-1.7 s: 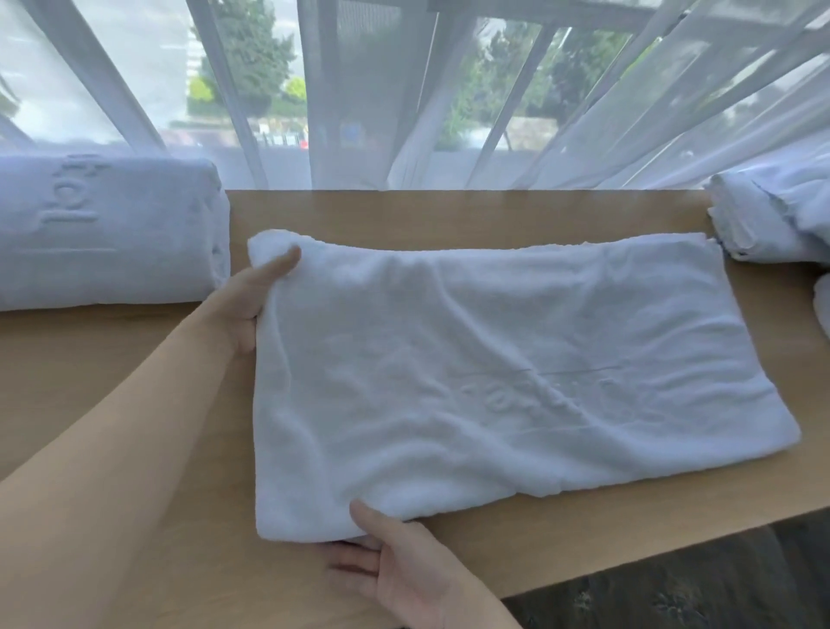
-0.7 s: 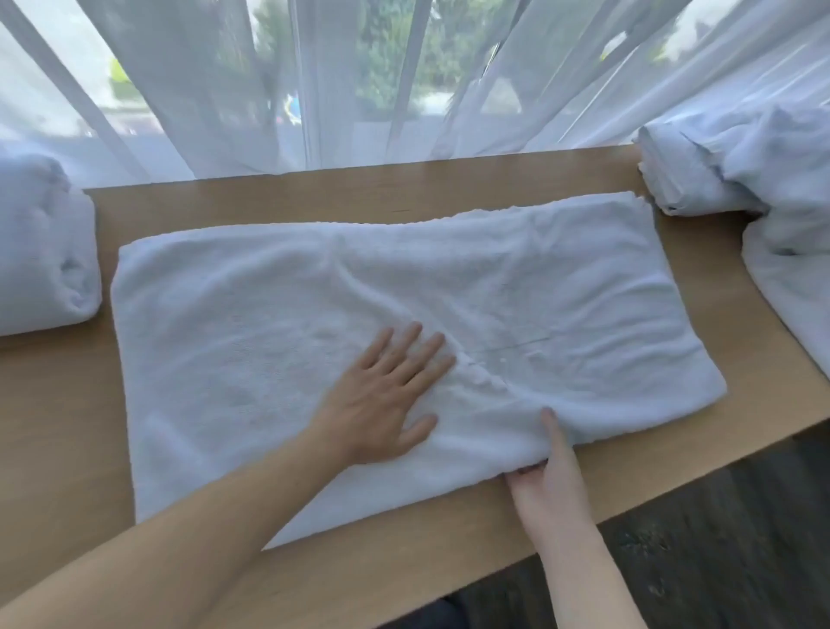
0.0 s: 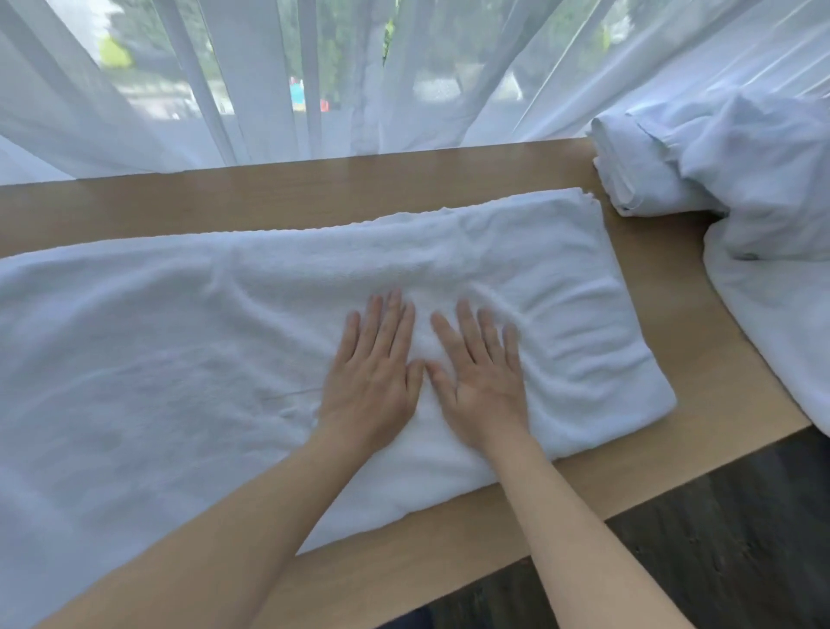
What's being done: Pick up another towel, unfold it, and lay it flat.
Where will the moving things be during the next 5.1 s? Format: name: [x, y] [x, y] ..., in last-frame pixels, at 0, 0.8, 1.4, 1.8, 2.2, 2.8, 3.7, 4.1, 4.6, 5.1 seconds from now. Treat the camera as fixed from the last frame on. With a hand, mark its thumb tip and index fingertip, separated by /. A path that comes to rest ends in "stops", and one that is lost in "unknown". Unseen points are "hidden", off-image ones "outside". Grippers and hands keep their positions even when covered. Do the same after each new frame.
white hotel towel: [344, 370] [344, 370] [344, 370] [344, 370] [371, 359] [376, 350] [368, 356] stops
left hand: [412, 356]/[401, 305] [425, 373]/[410, 304] [425, 373]/[411, 305] [421, 279]/[405, 250] [463, 271]/[427, 252] [456, 237]/[431, 208] [453, 294]/[438, 245] [462, 297]/[446, 251] [500, 397]/[487, 336] [504, 396]/[488, 335]
right hand: [437, 360]/[443, 313] [499, 244]/[508, 206] [516, 225]/[521, 196] [467, 352]/[484, 303] [467, 360]/[482, 311] [471, 358]/[486, 307] [526, 223]/[536, 196] [562, 268]/[572, 237] [597, 344]/[609, 307] [645, 356]/[670, 326]

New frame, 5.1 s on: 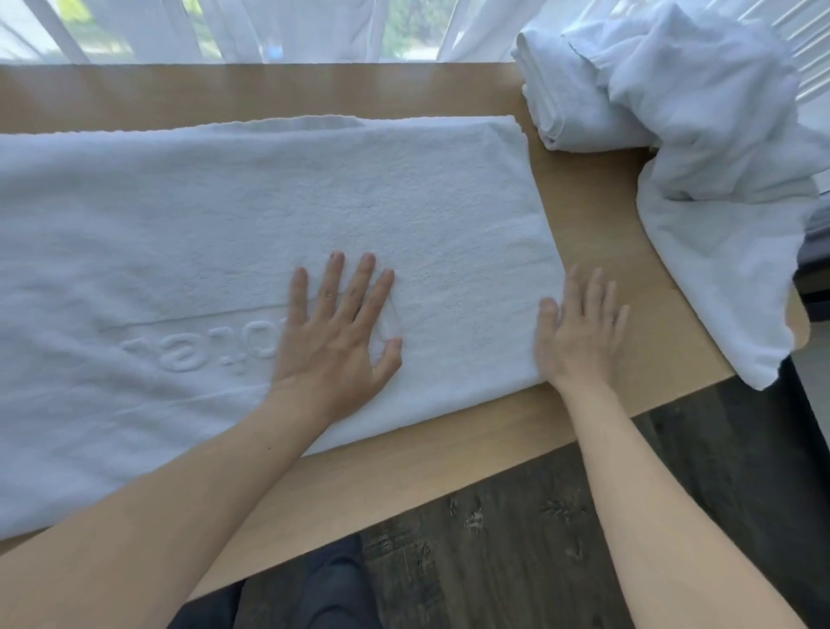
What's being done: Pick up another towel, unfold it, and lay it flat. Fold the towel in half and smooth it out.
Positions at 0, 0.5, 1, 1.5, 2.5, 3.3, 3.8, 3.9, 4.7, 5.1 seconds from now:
left hand: [395, 338]/[381, 271] [377, 331]/[358, 269] [168, 371]/[156, 310] outside [105, 382]/[104, 308] outside outside outside [22, 403]/[12, 327] [137, 306]/[153, 242]
right hand: [557, 297]/[588, 267] [433, 229]/[449, 182] [202, 358]/[210, 301] [213, 357]/[214, 300] [206, 371]/[217, 301] [207, 369]/[216, 301] [204, 366]/[213, 300] [202, 366]/[213, 300] [205, 368]/[213, 303] [209, 370]/[214, 300]

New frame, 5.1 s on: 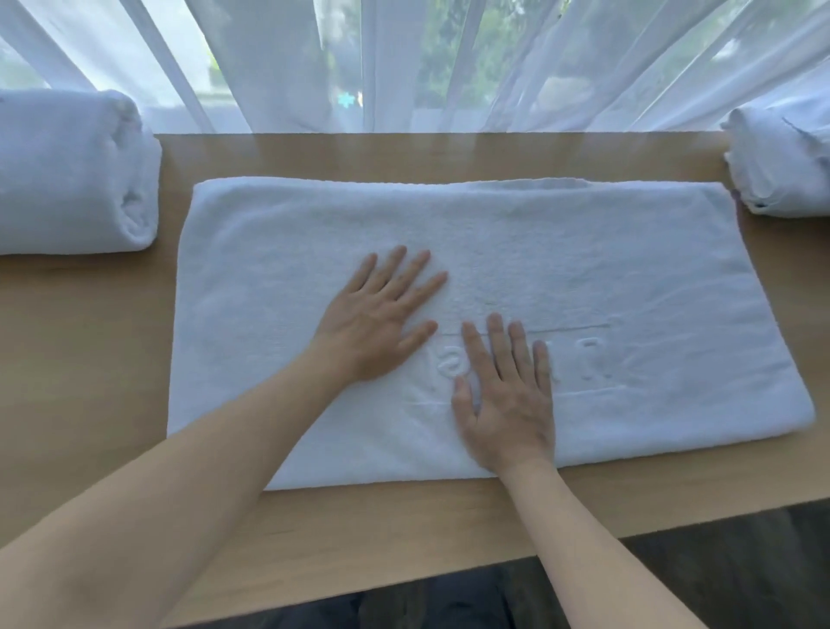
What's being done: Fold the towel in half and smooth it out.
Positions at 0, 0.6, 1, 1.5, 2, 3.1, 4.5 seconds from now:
white hotel towel: [486, 322] [486, 322] [486, 322] [554, 310] [540, 301] [415, 325] [339, 327]
left hand: [430, 321]/[437, 271] [526, 316]/[517, 266] [700, 304]/[697, 263] [748, 215]/[712, 232] [717, 211]/[691, 170] [343, 76]/[273, 127] [208, 429]/[191, 397]
right hand: [465, 378]/[477, 322] [537, 360]/[550, 323] [718, 352]/[747, 322] [796, 329]/[761, 358] [740, 297]/[735, 316] [331, 467]/[382, 454] [367, 377]/[369, 344]

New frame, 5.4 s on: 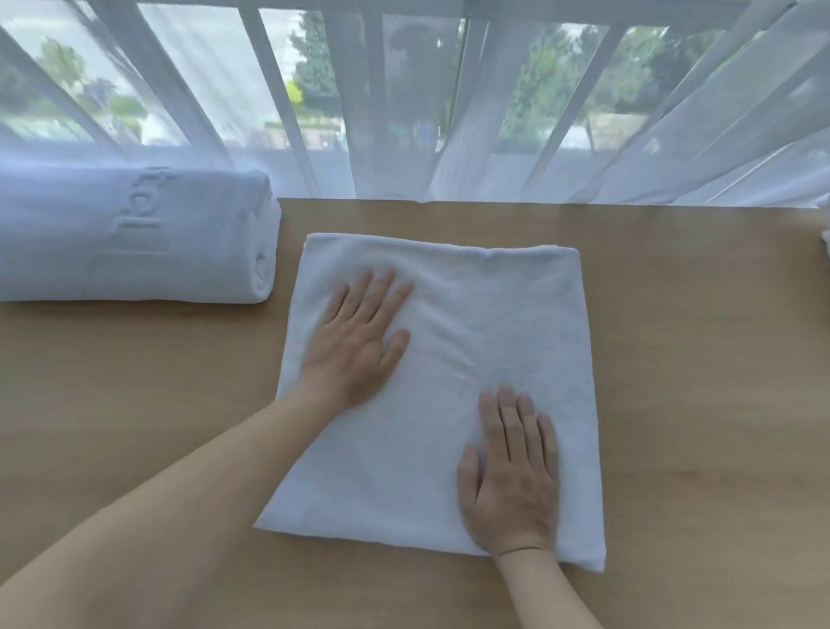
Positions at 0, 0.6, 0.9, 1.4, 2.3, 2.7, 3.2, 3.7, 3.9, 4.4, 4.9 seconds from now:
white hotel towel: [441, 383] [441, 383] [441, 383] [441, 383] [441, 383] [441, 383] [439, 385] [513, 401] [499, 406] [487, 395] [487, 395]
left hand: [400, 328]/[401, 280] [530, 347]/[566, 329] [544, 290]/[574, 267] [456, 404]/[453, 356] [447, 464]/[441, 406] [355, 387]/[348, 337] [313, 456]/[271, 426] [374, 335]/[374, 306] [403, 284]/[413, 262] [478, 441]/[458, 379] [478, 440]/[462, 378]
right hand: [476, 445]/[495, 396] [483, 428]/[509, 377] [466, 451]/[493, 394] [484, 443]/[495, 392] [482, 442]/[497, 392] [483, 442]/[496, 392] [475, 444]/[493, 394] [461, 475]/[525, 448] [432, 483]/[464, 438] [509, 435]/[513, 382] [587, 323]/[621, 285]

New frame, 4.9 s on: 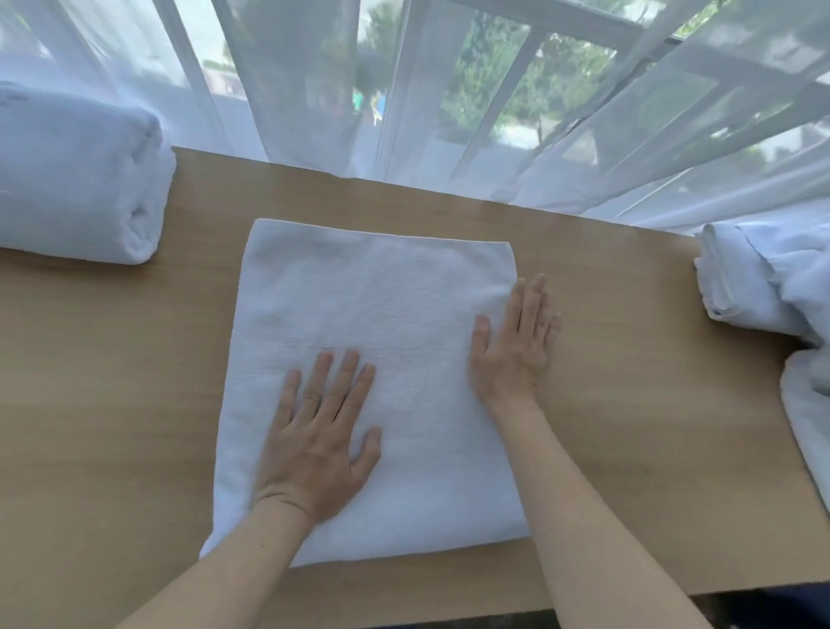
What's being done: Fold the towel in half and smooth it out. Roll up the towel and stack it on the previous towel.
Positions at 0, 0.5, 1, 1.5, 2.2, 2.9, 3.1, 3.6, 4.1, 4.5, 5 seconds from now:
white hotel towel: [383, 383] [383, 383] [383, 383] [383, 383] [383, 383] [383, 383] [383, 386] [381, 376] [390, 348] [404, 295] [387, 286]
left hand: [370, 426]/[361, 363] [365, 420]/[345, 358] [360, 416]/[341, 356] [357, 425]/[355, 372] [369, 381]/[365, 326] [235, 562]/[265, 502] [236, 548]/[268, 492] [248, 499]/[249, 398] [252, 358]/[243, 336] [262, 228]/[266, 242] [260, 228]/[264, 250]
right hand: [488, 318]/[523, 285] [468, 263]/[486, 232] [404, 254]/[416, 221] [391, 423]/[418, 375] [396, 416]/[417, 367] [383, 476]/[404, 417] [370, 550]/[402, 462] [445, 492]/[427, 459] [530, 466]/[517, 416] [552, 325]/[539, 298] [517, 242]/[500, 273]

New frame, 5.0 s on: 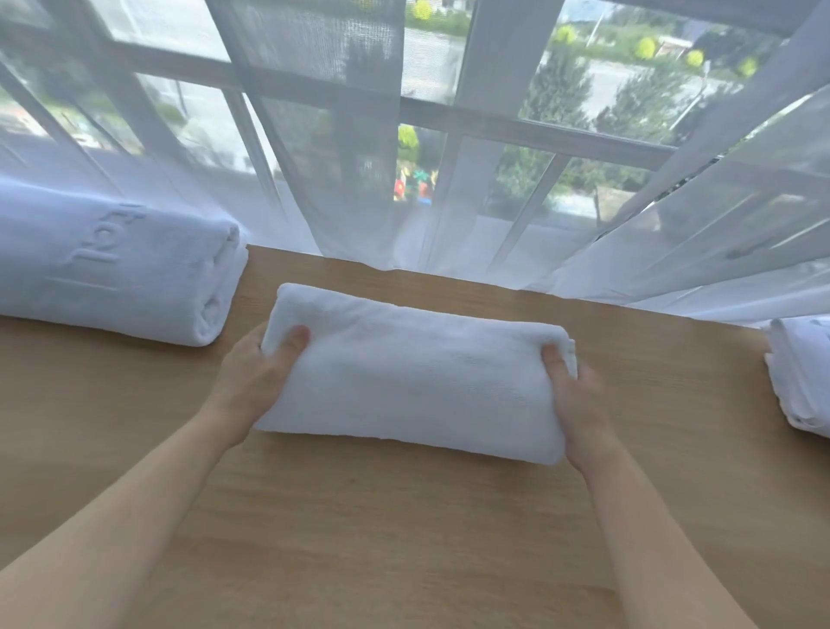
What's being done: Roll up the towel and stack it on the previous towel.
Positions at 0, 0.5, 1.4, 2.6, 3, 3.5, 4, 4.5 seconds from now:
white hotel towel: [418, 376] [428, 380] [419, 383] [41, 226] [110, 239] [99, 242] [102, 247] [91, 251]
left hand: [302, 326]/[306, 341] [355, 322]/[366, 300] [324, 320]/[294, 346] outside outside outside outside outside
right hand: [548, 341]/[533, 368] [535, 333]/[555, 317] [538, 357]/[558, 370] [92, 176]/[122, 197] [184, 183]/[213, 213] [194, 175]/[214, 212] [199, 188]/[204, 228] [191, 183]/[200, 232]

